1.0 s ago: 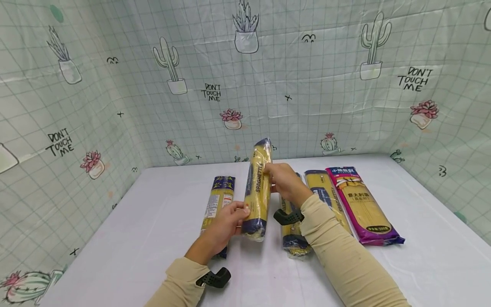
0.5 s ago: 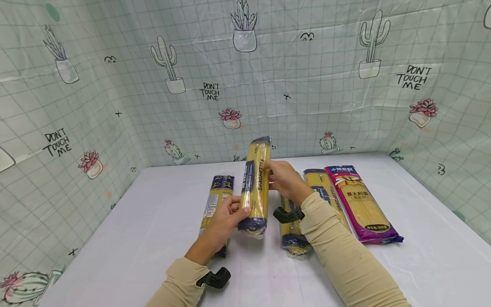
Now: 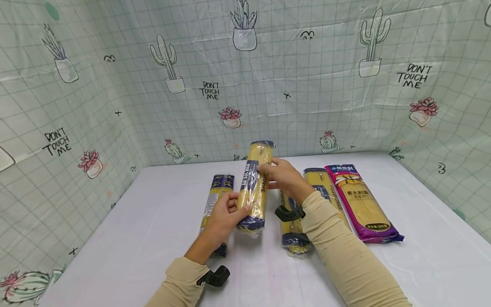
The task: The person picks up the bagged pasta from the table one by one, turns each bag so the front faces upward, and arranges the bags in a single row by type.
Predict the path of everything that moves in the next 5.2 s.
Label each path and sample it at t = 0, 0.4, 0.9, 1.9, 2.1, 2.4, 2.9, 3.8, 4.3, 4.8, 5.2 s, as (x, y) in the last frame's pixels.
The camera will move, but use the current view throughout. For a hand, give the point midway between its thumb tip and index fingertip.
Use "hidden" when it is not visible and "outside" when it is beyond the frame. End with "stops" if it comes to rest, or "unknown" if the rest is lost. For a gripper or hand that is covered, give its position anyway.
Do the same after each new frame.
La Sicilia spaghetti bag with navy label: (256, 187) (258, 189) (260, 192) (257, 196) (258, 198) (259, 202) (260, 205) (261, 209) stops
left hand: (249, 201) (252, 203) (254, 211) (253, 212) (254, 214) (256, 216) (259, 219) (257, 223) (253, 219) (236, 205) (228, 207)
right hand: (261, 163) (266, 160) (266, 163) (263, 172) (263, 174) (264, 179) (266, 185) (265, 188) (270, 182) (266, 178) (257, 178)

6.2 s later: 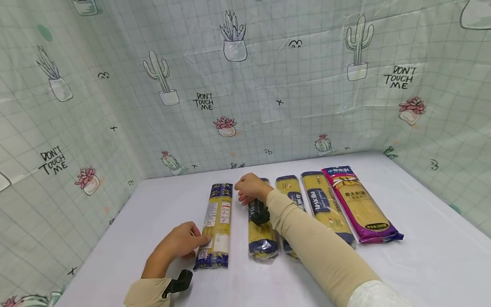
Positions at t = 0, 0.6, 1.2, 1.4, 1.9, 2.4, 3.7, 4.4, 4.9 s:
yellow spaghetti bag with blue and gold ends: (217, 223) (217, 223) (215, 222) (216, 222) (216, 222) (217, 220) (222, 210) (225, 204) (230, 201)
left hand: (207, 238) (209, 251) (209, 253) (209, 252) (212, 250) (216, 244) (218, 232) stops
right hand: (237, 187) (233, 183) (230, 185) (229, 185) (226, 187) (228, 186) (231, 172) (236, 167) (242, 163)

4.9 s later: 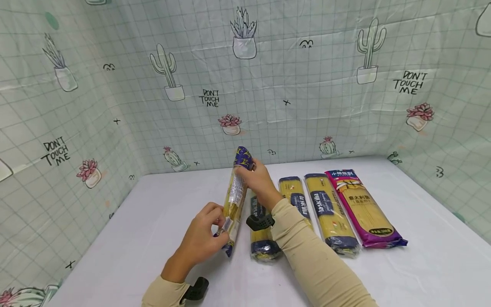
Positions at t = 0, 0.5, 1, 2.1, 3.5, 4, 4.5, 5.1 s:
yellow spaghetti bag with blue and gold ends: (236, 200) (241, 201) (243, 199) (244, 193) (239, 204) (232, 201) (226, 204) (226, 208)
left hand: (224, 229) (231, 232) (233, 232) (235, 210) (236, 216) (230, 212) (227, 212) (226, 215)
right hand: (246, 162) (251, 162) (256, 165) (265, 162) (248, 168) (241, 171) (234, 186) (234, 193)

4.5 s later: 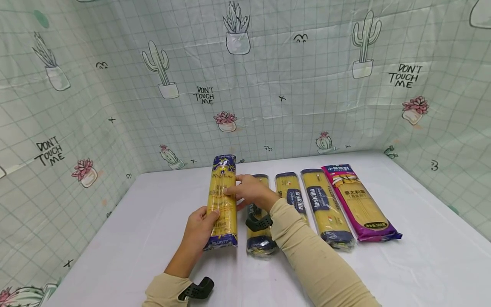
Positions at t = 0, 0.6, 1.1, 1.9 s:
right hand: (230, 183) (230, 190) (231, 197) unknown

